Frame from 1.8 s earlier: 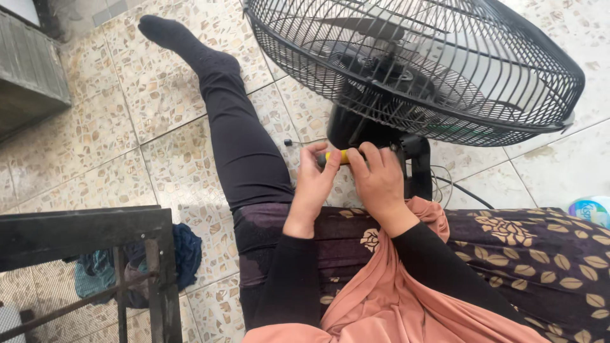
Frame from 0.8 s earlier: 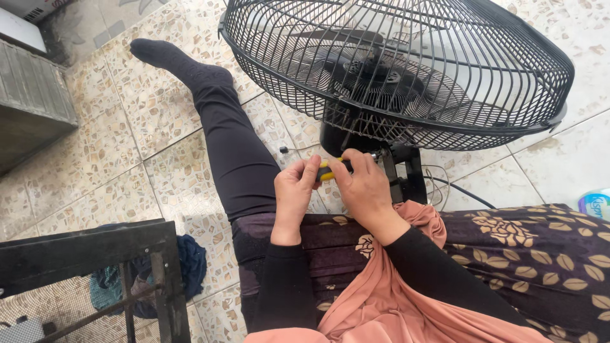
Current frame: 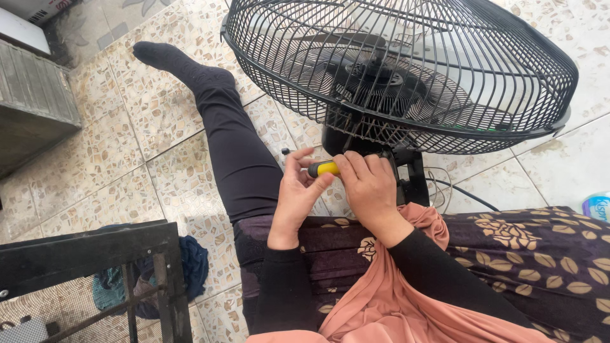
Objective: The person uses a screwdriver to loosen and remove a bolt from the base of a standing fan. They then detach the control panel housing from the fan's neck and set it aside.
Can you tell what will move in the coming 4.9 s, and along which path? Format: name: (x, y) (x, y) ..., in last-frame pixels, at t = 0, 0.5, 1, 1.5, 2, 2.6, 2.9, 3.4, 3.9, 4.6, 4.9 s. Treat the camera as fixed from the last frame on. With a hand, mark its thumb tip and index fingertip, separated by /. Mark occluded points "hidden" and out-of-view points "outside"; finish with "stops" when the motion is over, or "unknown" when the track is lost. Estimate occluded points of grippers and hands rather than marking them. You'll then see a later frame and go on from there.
left hand: (330, 175)/(321, 164) (325, 169)/(321, 175) (322, 171)/(324, 170) (326, 170)/(328, 169) (330, 174)/(328, 159) (326, 169)/(317, 156) (331, 170)/(325, 164) (327, 162)/(326, 166) (327, 176)/(321, 160) (328, 167)/(326, 169) (327, 171)/(322, 153)
right hand: (343, 172)/(338, 154) (333, 182)/(329, 160) (349, 175)/(330, 155) (348, 174)/(335, 155) (349, 168)/(340, 154) (345, 169)/(337, 148) (343, 168)/(338, 151) (332, 180)/(322, 158) (334, 177)/(327, 156) (337, 173)/(335, 149) (341, 171)/(341, 153)

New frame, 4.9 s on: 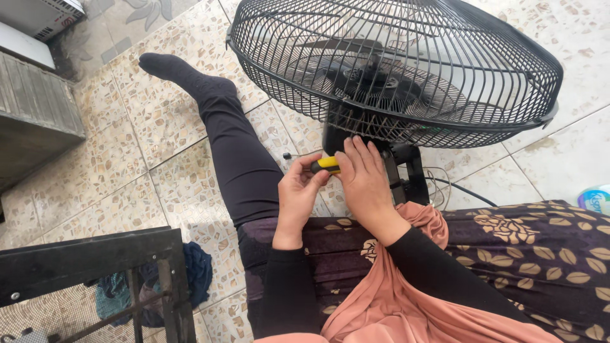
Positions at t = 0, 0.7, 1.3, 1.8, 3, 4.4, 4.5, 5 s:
yellow and black screwdriver: (339, 163) (339, 164) (337, 160) (341, 169) (369, 215) (363, 190) stops
left hand: (328, 172)/(321, 155) (323, 164)/(323, 162) (323, 168)/(316, 154) (328, 165)/(332, 170) (383, 146)/(381, 154) (341, 151)/(347, 151) (338, 154)/(348, 153) (342, 155)/(355, 159)
right hand: (341, 172)/(340, 153) (346, 166)/(335, 143) (336, 167)/(335, 153) (337, 173)/(332, 160) (344, 249)/(343, 245) (343, 222)/(339, 216) stops

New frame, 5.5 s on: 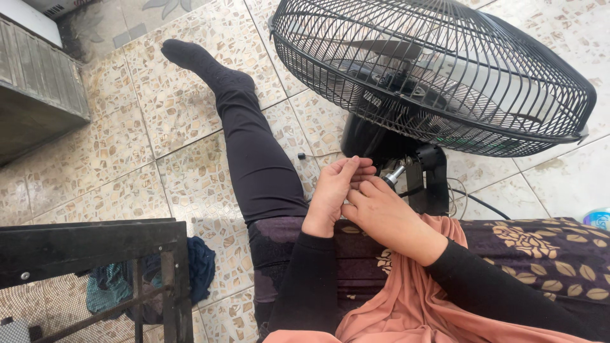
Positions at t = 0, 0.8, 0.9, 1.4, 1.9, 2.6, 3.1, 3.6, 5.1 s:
yellow and black screwdriver: (380, 187) (375, 178) (374, 175) (363, 168) (361, 164) (360, 163) (356, 168) stops
left hand: (356, 158)/(368, 163) (339, 185)/(343, 167) (349, 193)/(349, 173) (339, 171)/(343, 162) (343, 171)/(338, 163) (340, 167)/(336, 162) (330, 158)/(331, 172) (332, 159)/(333, 172) (349, 173)/(344, 161)
right hand: (356, 215)/(351, 212) (354, 190)/(348, 181) (358, 192)/(353, 180) (356, 188)/(348, 168) (364, 177)/(353, 154) (365, 175)/(356, 154) (360, 175)/(349, 151) (360, 174)/(349, 158) (339, 211)/(328, 199)

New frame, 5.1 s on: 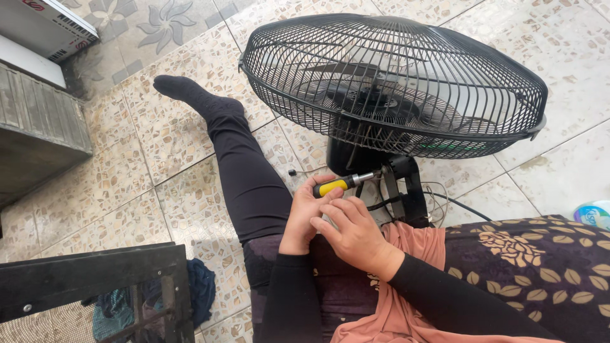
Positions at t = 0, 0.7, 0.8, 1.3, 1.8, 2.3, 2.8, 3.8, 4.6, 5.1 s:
right hand: (326, 228)/(314, 217) (329, 219)/(319, 208) (330, 218)/(320, 208) (333, 215)/(323, 206) (336, 211)/(324, 200) (342, 205)/(331, 191) (343, 189)/(336, 174) (389, 184)/(422, 155) (389, 181)/(413, 158) (390, 182)/(414, 158)

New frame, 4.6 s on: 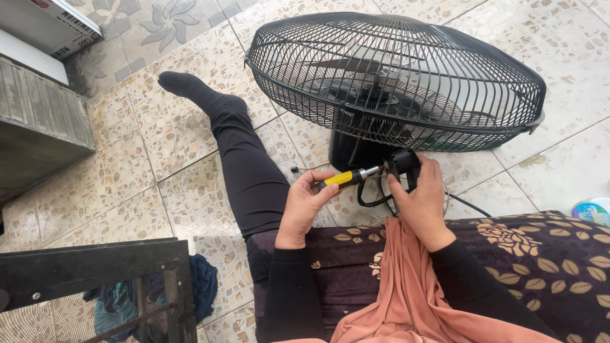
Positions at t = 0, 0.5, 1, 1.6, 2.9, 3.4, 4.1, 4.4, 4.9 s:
left hand: (336, 187)/(333, 175) (336, 188)/(334, 177) (345, 183)/(332, 173) (348, 172)/(331, 159) (342, 164)/(337, 170) (349, 176)/(341, 176) (343, 168)/(336, 167) (344, 173)/(341, 168) (341, 166)/(340, 169)

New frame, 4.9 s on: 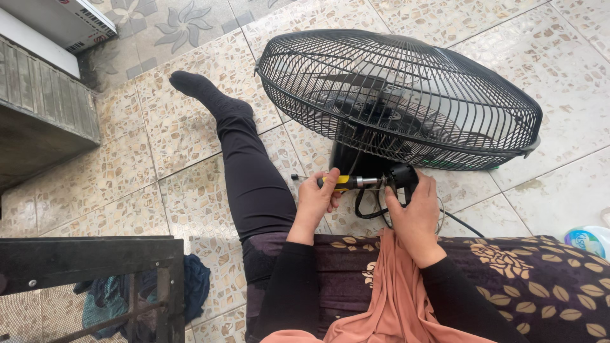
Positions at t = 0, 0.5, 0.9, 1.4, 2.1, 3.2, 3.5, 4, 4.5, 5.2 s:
left hand: (338, 174)/(337, 178) (340, 183)/(339, 180) (342, 186)/(334, 173) (345, 191)/(335, 175) (338, 184)/(336, 177) (331, 176)/(335, 178) (342, 193)/(335, 169) (335, 182)/(336, 169) (336, 177)/(334, 170) (340, 185)/(336, 170)

